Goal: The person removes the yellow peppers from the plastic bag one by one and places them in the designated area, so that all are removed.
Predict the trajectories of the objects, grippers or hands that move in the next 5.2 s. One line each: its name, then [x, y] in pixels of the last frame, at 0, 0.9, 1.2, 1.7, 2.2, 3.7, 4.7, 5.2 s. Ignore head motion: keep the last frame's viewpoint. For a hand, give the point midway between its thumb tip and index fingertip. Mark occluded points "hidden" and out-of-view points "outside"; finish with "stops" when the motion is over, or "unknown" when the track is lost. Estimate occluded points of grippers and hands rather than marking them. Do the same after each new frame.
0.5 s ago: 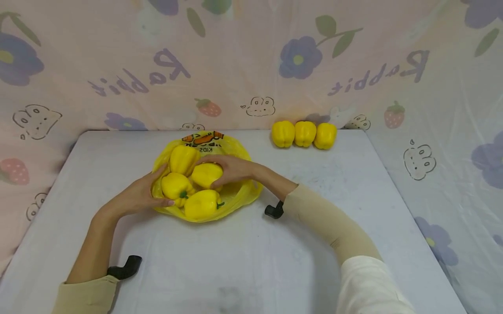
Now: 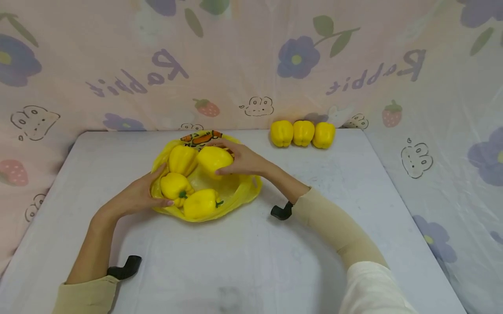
yellow bell pepper: [215, 161] [257, 147] [267, 150] [282, 154] [288, 155] stops
right hand: [212, 158] [255, 142] [266, 144] [282, 148] [288, 148] [278, 141] [234, 160] [211, 177]

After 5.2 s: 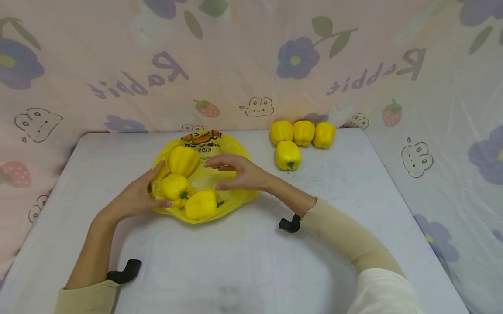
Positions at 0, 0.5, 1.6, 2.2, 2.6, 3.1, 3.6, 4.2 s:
yellow bell pepper: [201, 205] [201, 205] [205, 204] [212, 188] [224, 172] [248, 157] [276, 148] [303, 141]
right hand: [211, 177] [201, 196] [201, 205] [210, 186] [223, 169] [247, 154] [276, 142] [303, 136]

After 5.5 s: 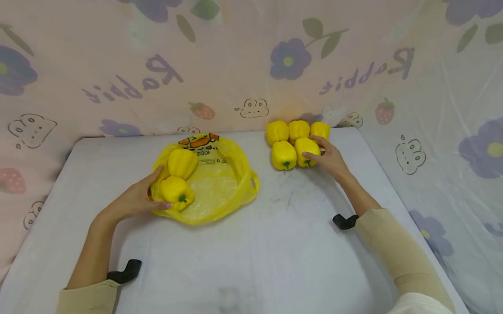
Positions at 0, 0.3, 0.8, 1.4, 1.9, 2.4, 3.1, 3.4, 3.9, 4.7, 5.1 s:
right hand: [309, 144] [308, 145] [309, 141] [294, 135] [269, 144] [244, 152] [214, 162] [198, 169] [183, 182] [171, 188] [175, 186]

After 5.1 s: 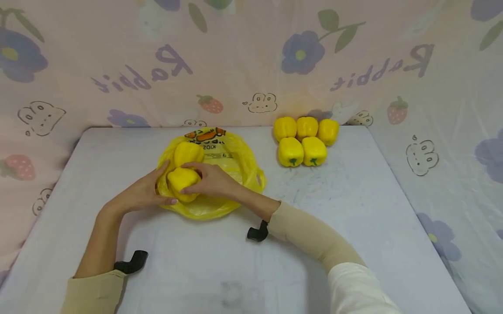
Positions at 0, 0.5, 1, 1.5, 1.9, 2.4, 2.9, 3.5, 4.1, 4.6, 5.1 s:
yellow bell pepper: [183, 183] [199, 173] [220, 162] [241, 150] [263, 144] [294, 137] [318, 136] [339, 138] [341, 145] [339, 150] [337, 152]
right hand: [182, 179] [198, 169] [217, 158] [240, 147] [263, 142] [296, 134] [321, 130] [344, 131] [347, 138] [345, 144] [343, 147]

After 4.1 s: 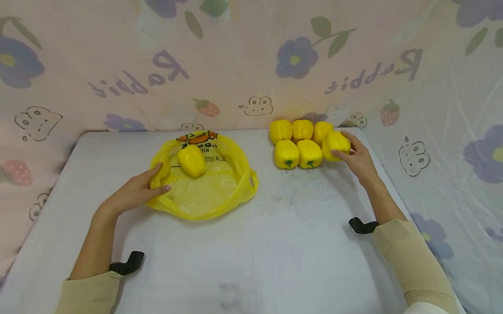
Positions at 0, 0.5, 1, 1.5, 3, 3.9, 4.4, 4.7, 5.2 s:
right hand: [341, 140] [339, 145] [337, 148] [337, 142] [270, 137] [230, 145] [208, 151] [200, 153] [193, 156]

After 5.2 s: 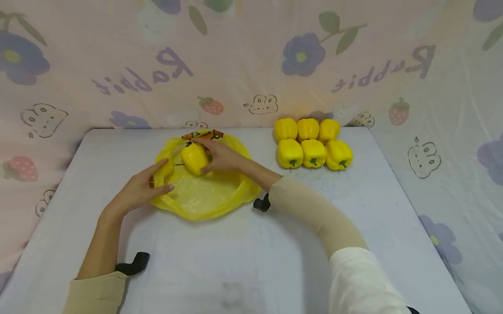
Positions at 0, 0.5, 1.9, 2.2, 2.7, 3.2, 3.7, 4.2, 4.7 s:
yellow bell pepper: [195, 159] [193, 156] [227, 151] [238, 150] [257, 153] [275, 160] [293, 168] [304, 177] [304, 180]
right hand: [196, 154] [194, 155] [230, 148] [243, 147] [261, 151] [282, 158] [299, 168] [311, 176] [310, 180]

